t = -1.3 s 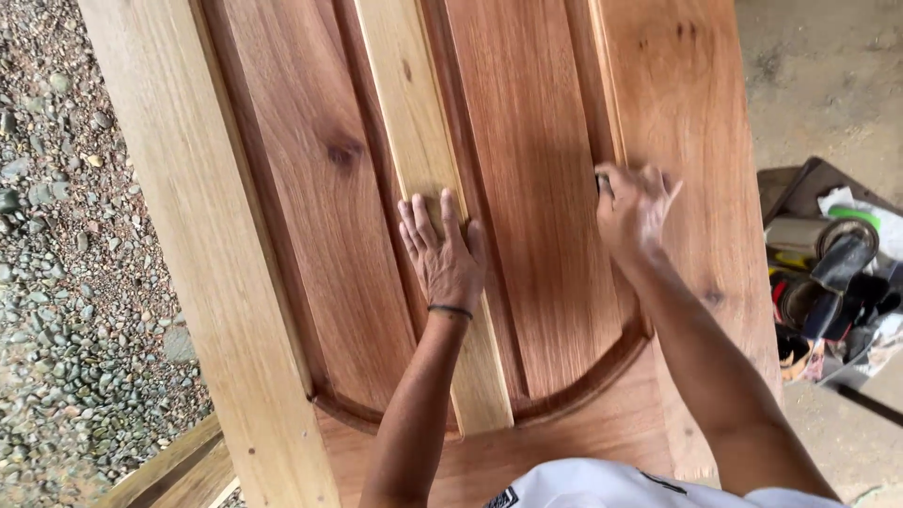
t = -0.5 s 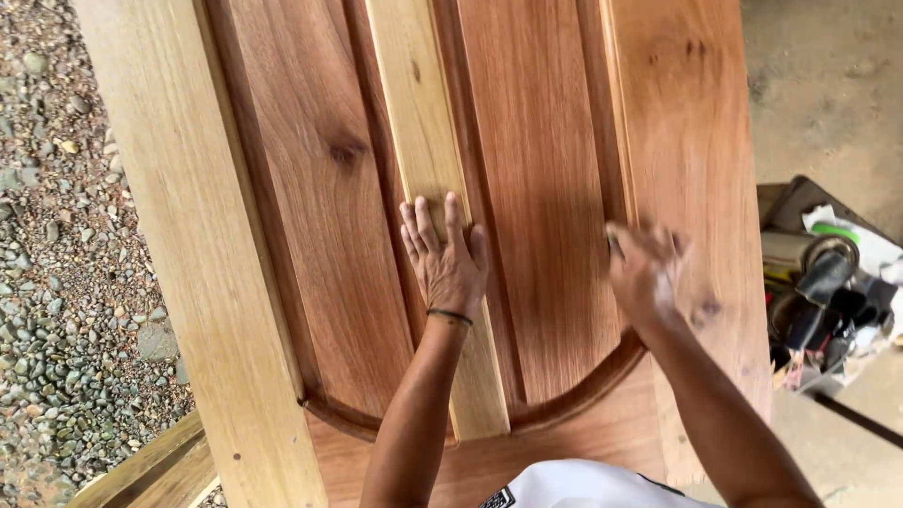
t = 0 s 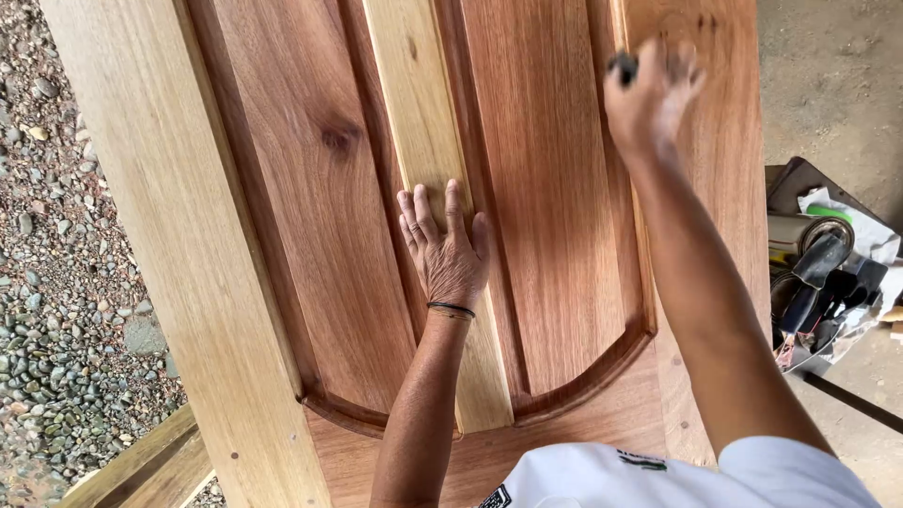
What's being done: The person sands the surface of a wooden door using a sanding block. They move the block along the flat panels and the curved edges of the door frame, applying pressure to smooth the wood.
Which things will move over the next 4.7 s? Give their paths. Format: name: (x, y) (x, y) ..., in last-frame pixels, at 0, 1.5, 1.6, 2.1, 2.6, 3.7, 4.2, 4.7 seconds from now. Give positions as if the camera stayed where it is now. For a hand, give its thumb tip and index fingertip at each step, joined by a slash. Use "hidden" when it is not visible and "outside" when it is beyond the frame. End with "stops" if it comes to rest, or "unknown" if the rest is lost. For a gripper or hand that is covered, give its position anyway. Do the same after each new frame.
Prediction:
dark sanding block: (624, 68) outside outside (611, 16) (650, 265) (634, 213) (639, 164) (644, 113)
right hand: (621, 69)/(636, 64) outside outside outside (641, 251)/(662, 235) (638, 202)/(643, 208) unknown

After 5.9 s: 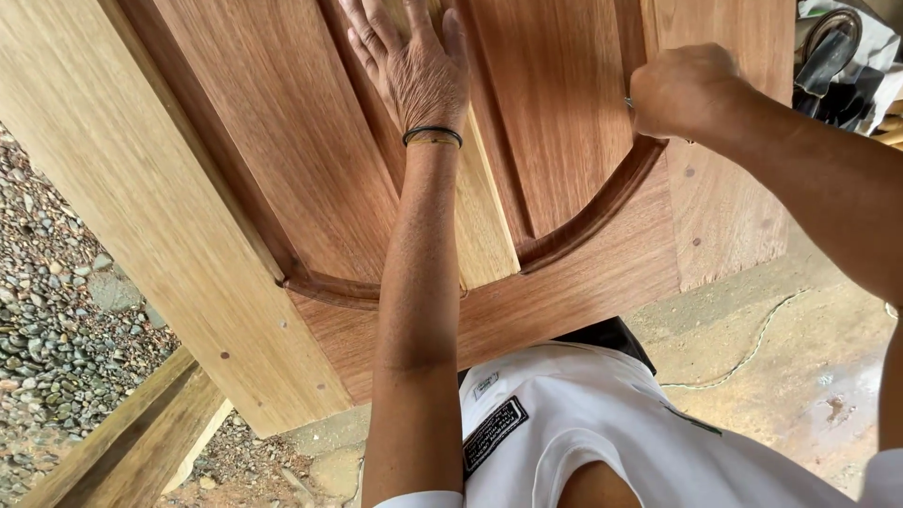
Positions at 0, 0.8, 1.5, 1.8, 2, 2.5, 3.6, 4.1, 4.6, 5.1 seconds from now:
dark sanding block: (649, 119) (680, 132) (650, 178) (657, 201) (680, 145) (628, 179) (640, 177) (649, 178) (594, 248) (663, 135)
left hand: (447, 12)/outside (449, 14)/outside (453, 12)/outside (452, 10)/outside (451, 7)/outside (458, 9)/outside (456, 8)/outside (452, 9)/outside (467, 24)/outside (655, 238)/(633, 199)
right hand: (653, 114)/(686, 132) (675, 123)/(691, 141) (656, 165)/(662, 184) (652, 185)/(657, 193) (664, 135)/(684, 132) (622, 179)/(637, 170) (630, 170)/(647, 167) (634, 173)/(650, 168) (591, 243)/(591, 237) (671, 137)/(657, 129)

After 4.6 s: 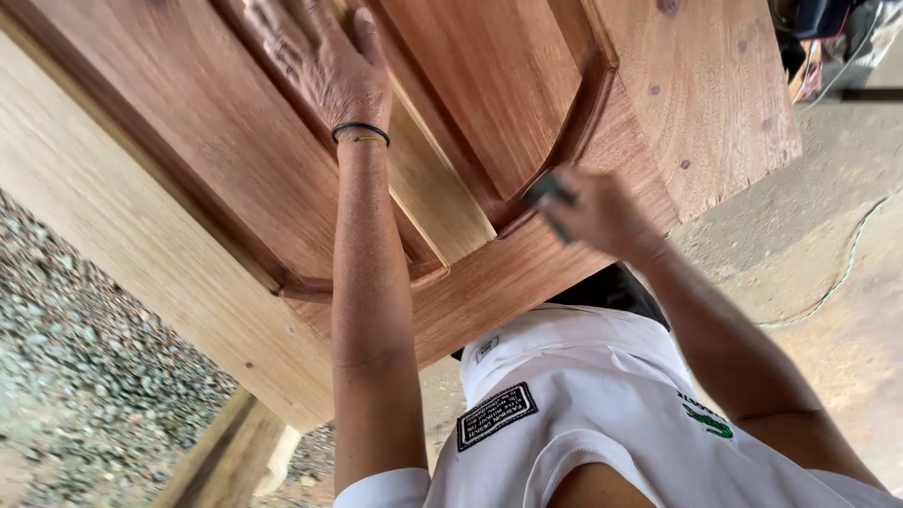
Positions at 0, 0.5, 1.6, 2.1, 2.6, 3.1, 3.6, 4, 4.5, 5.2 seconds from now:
dark sanding block: (553, 205) (589, 68) (519, 242) (523, 230) (536, 223) (523, 243) (531, 220) (524, 219) (514, 232) (477, 202)
left hand: (363, 12)/outside (621, 179)/(583, 144) (535, 253)/(486, 291) stops
right hand: (547, 200)/(548, 193) (596, 68)/(581, 63) (545, 228)/(511, 248) (537, 215)/(503, 227) (547, 213)/(516, 233) (545, 226)/(511, 250) (558, 210)/(521, 235) (552, 210)/(518, 238) (545, 212)/(519, 237) (485, 178)/(477, 201)

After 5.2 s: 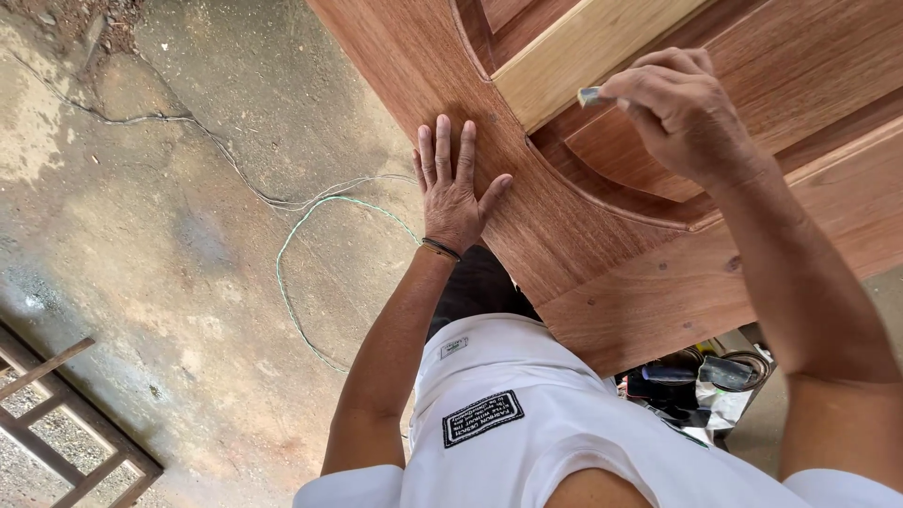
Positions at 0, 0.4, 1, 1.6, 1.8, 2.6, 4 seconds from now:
dark sanding block: (597, 96) (591, 108) (719, 18) (568, 116) (692, 37) (643, 78) (672, 52)
right hand: (622, 103)/(602, 94) (568, 157)/(544, 148) (670, 79)/(653, 72) (564, 150)/(540, 143) (658, 79)/(635, 81) (637, 85)/(613, 91) (652, 79)/(637, 79)

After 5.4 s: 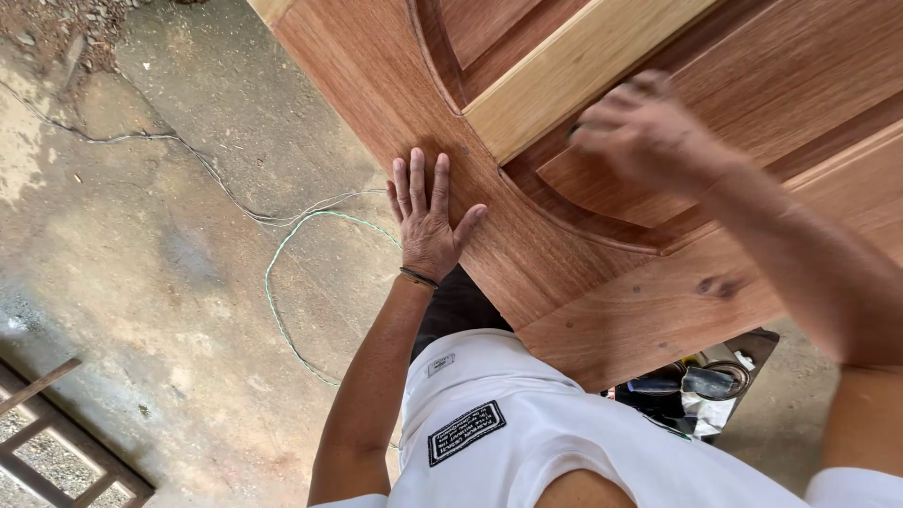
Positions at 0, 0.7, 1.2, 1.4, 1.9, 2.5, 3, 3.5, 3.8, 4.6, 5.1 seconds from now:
dark sanding block: (598, 119) (647, 182) (680, 224) (712, 244) (764, 177) (691, 215) (751, 182) (708, 241) (748, 184) (759, 198) (732, 145)
left hand: (482, 207)/(443, 159) (567, 264)/(564, 213) (628, 191)/(663, 147) (635, 91)/(673, 34) (649, 90)/(691, 21) (650, 94)/(696, 21) (654, 86)/(692, 20) (656, 79)/(691, 19) (654, 78)/(691, 19) (650, 85)/(692, 21) (653, 78)/(690, 19)
right hand: (605, 141)/(588, 137) (817, 141)/(813, 127) (674, 222)/(690, 219) (702, 238)/(707, 247) (742, 189)/(758, 180) (676, 227)/(690, 215) (720, 201)/(725, 192) (696, 252)/(689, 263) (726, 201)/(727, 189) (630, 223)/(660, 195) (702, 149)/(752, 123)

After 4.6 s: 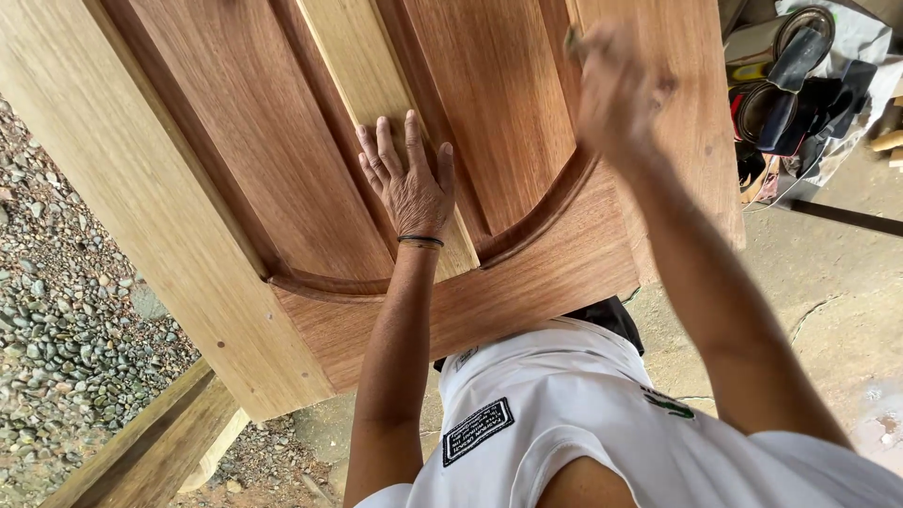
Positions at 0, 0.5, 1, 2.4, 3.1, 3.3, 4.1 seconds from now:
dark sanding block: (577, 47) (518, 76) (548, 239) (560, 208) (519, 218) (465, 104) (482, 94)
left hand: (449, 146)/(411, 116) (444, 148)/(409, 117) (582, 159)/(569, 53) (385, 121)/(346, 102) (373, 146)/(337, 123) (369, 144)/(333, 121) (361, 145)/(332, 124)
right hand: (564, 163)/(546, 135) (514, 101)/(504, 60) (545, 259)/(528, 242) (533, 223)/(520, 200) (493, 237)/(472, 219) (445, 130)/(418, 107) (470, 127)/(436, 103)

